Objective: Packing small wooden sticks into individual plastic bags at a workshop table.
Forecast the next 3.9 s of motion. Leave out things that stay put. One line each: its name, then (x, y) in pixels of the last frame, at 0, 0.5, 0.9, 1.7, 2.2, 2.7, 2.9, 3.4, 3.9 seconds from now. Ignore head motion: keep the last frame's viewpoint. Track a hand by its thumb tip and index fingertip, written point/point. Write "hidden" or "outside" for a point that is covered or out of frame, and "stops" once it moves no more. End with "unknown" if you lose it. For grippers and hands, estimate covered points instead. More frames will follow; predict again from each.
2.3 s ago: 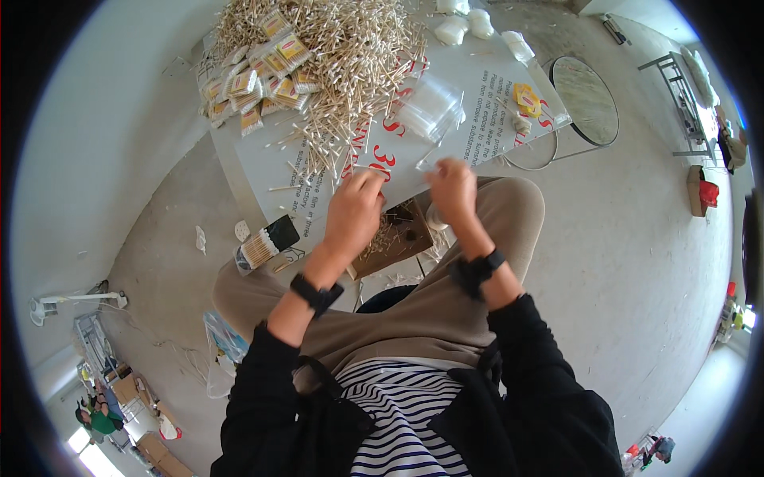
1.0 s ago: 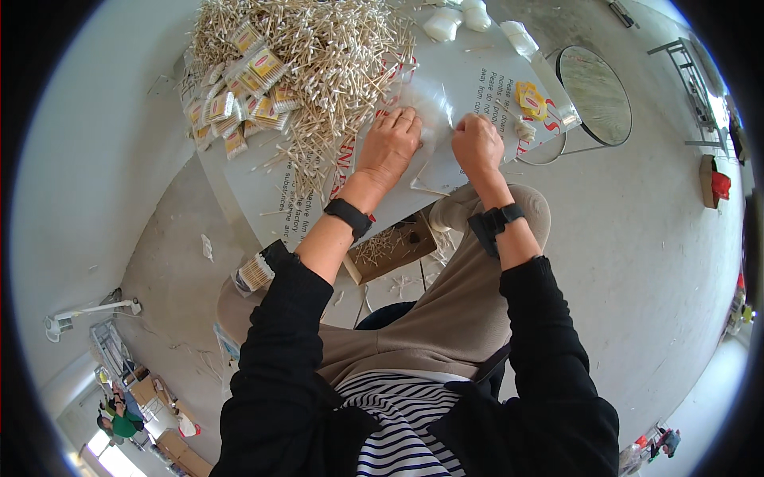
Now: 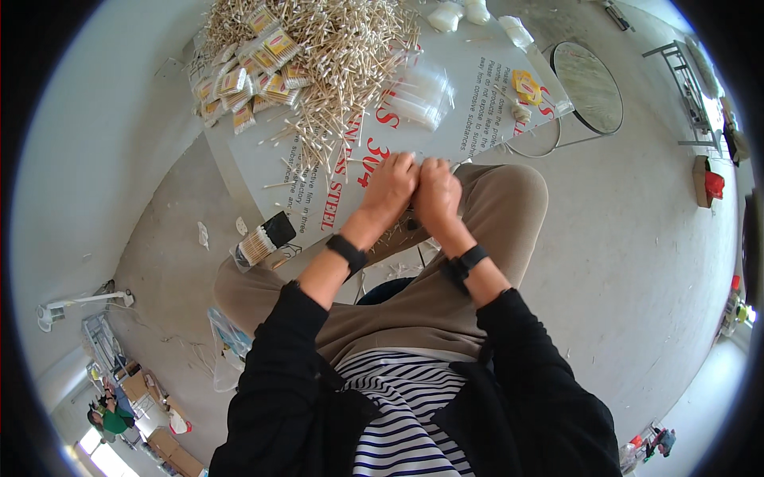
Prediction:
wooden cotton swab: hidden hidden hidden (471, 71) (364, 211) (362, 222) (345, 215) hidden hidden
left hand: (411, 177)/(412, 175) (367, 243)/(371, 240) (356, 256)/(355, 255) (354, 223)/(356, 221) (354, 214)/(362, 218) (345, 258)/(341, 251) (351, 231)/(350, 223) (331, 152)/(329, 138) (421, 127)/(421, 95)
right hand: (423, 175)/(426, 172) (445, 160)/(446, 159) (502, 89)/(500, 84) (465, 70)/(467, 76) (359, 189)/(358, 194) (355, 211)/(354, 205) (341, 205)/(342, 197) (458, 113)/(460, 120) (423, 82)/(436, 94)

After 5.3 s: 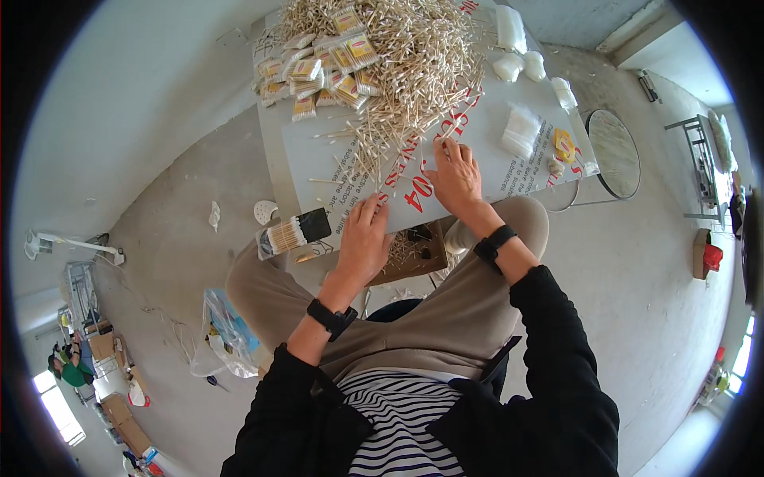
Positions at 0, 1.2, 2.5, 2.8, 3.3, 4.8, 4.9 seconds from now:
left hand: (387, 238)/(384, 210) (370, 293)/(367, 276) (369, 295)/(369, 276) (355, 292)/(354, 274) (358, 291)/(357, 273) (364, 289)/(361, 270) (364, 289)/(361, 269)
right hand: (429, 171)/(436, 142) (466, 158)/(457, 135) (454, 161)/(456, 157) (437, 133)/(431, 128) (458, 132)/(457, 127) (449, 145)/(445, 133) (448, 140)/(443, 127)

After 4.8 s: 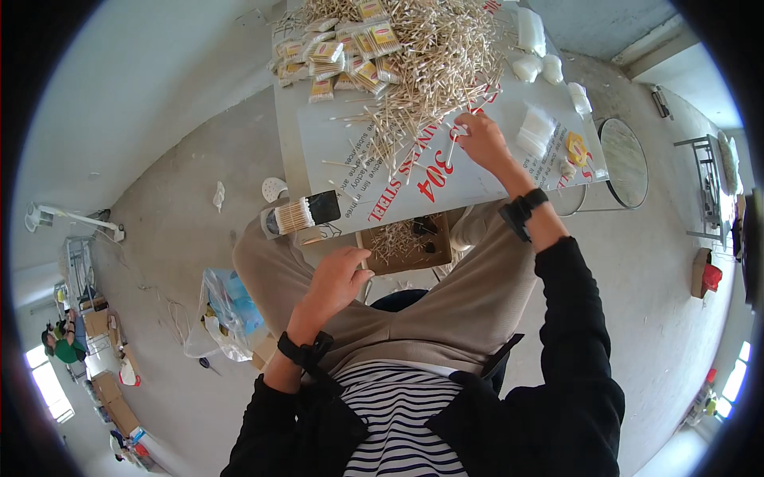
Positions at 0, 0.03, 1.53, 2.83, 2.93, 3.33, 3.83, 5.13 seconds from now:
left hand: (368, 276)/(366, 256) (368, 275)/(366, 256) (398, 225)/(397, 198) (394, 221)/(395, 189) (393, 236)/(395, 206) (368, 257)/(363, 235) (341, 269)/(336, 247) (376, 235)/(375, 205)
right hand: (462, 138)/(458, 126) (461, 133)/(457, 119) (467, 113)/(461, 111) (448, 128)/(443, 122) (451, 127)/(449, 123) (461, 119)/(460, 117) (422, 135)/(423, 123) (442, 139)/(439, 130)

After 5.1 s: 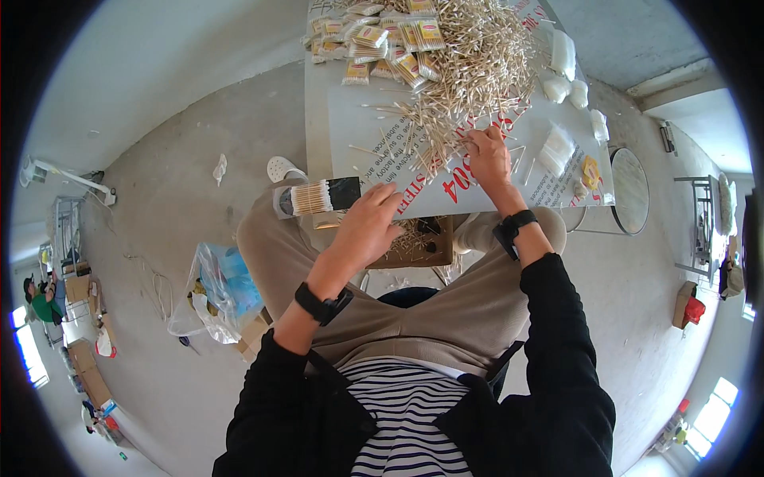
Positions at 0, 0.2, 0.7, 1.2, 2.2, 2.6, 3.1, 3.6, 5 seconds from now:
wooden cotton swab: hidden hidden hidden hidden (437, 179) (489, 172) hidden hidden hidden
left hand: (397, 229)/(401, 198) (406, 226)/(410, 196) (405, 235)/(406, 207) (404, 243)/(407, 215) (417, 170)/(422, 175) (395, 171)/(401, 178) (408, 241)/(412, 226) (390, 240)/(389, 225) (335, 234)/(332, 219)
right hand: (471, 143)/(469, 135) (479, 137)/(480, 132) (462, 117)/(464, 117) (479, 128)/(479, 129) (444, 183)/(443, 194) (493, 166)/(495, 174) (508, 162)/(517, 169) (495, 151)/(499, 145) (378, 182)/(384, 179)

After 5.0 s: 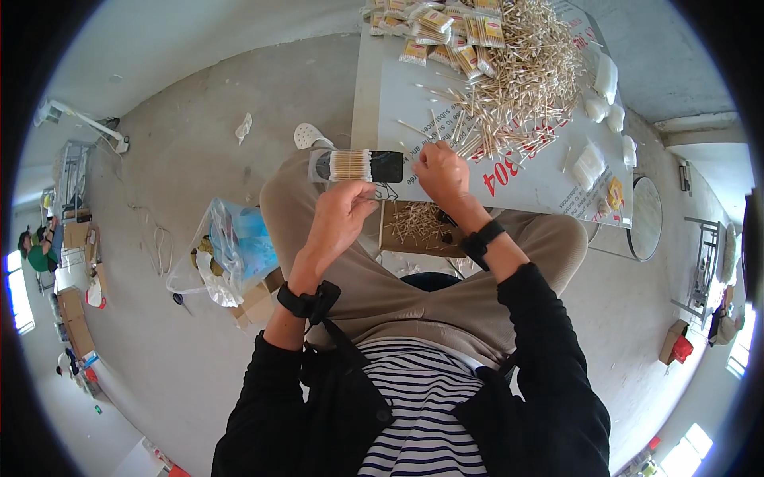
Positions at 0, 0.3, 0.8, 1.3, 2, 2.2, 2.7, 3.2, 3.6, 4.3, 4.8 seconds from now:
left hand: (373, 205)/(372, 189) (372, 205)/(372, 189) (356, 204)/(353, 188) (373, 202)/(372, 186) (370, 199)/(370, 183) (377, 196)/(378, 182) (382, 208)/(383, 192) (376, 209)/(376, 193) (430, 132)/(425, 126) (436, 223)/(438, 215) (433, 176)/(430, 166)
right hand: (419, 161)/(424, 160) (429, 136)/(435, 138) (544, 149)/(557, 154) (464, 117)/(472, 100) (463, 94)/(461, 94) (471, 91)/(474, 91) (477, 113)/(477, 112) (471, 102)/(471, 99) (458, 130)/(460, 126) (466, 102)/(467, 101) (466, 101)/(468, 100)

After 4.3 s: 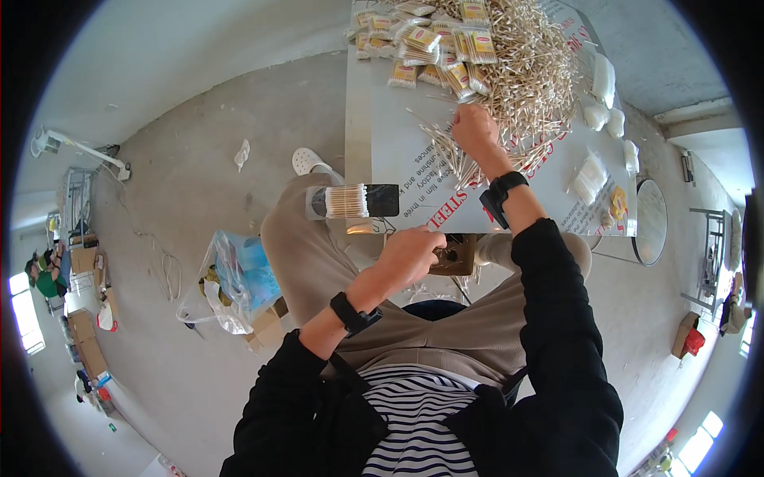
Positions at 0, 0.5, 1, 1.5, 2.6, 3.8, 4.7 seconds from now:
wooden cotton swab: hidden (453, 117) (471, 186) hidden hidden hidden hidden
left hand: (433, 252)/(435, 244) (427, 208)/(424, 197) (425, 214)/(418, 218) (396, 237)/(396, 224) (391, 253)/(390, 242) (506, 142)/(522, 111) (512, 142)/(513, 140)
right hand: (458, 122)/(458, 120) (457, 122)/(459, 121) (471, 197)/(476, 186) (488, 155)/(505, 145) (514, 140)/(524, 124) (534, 167)/(545, 139) (510, 182)/(502, 193)

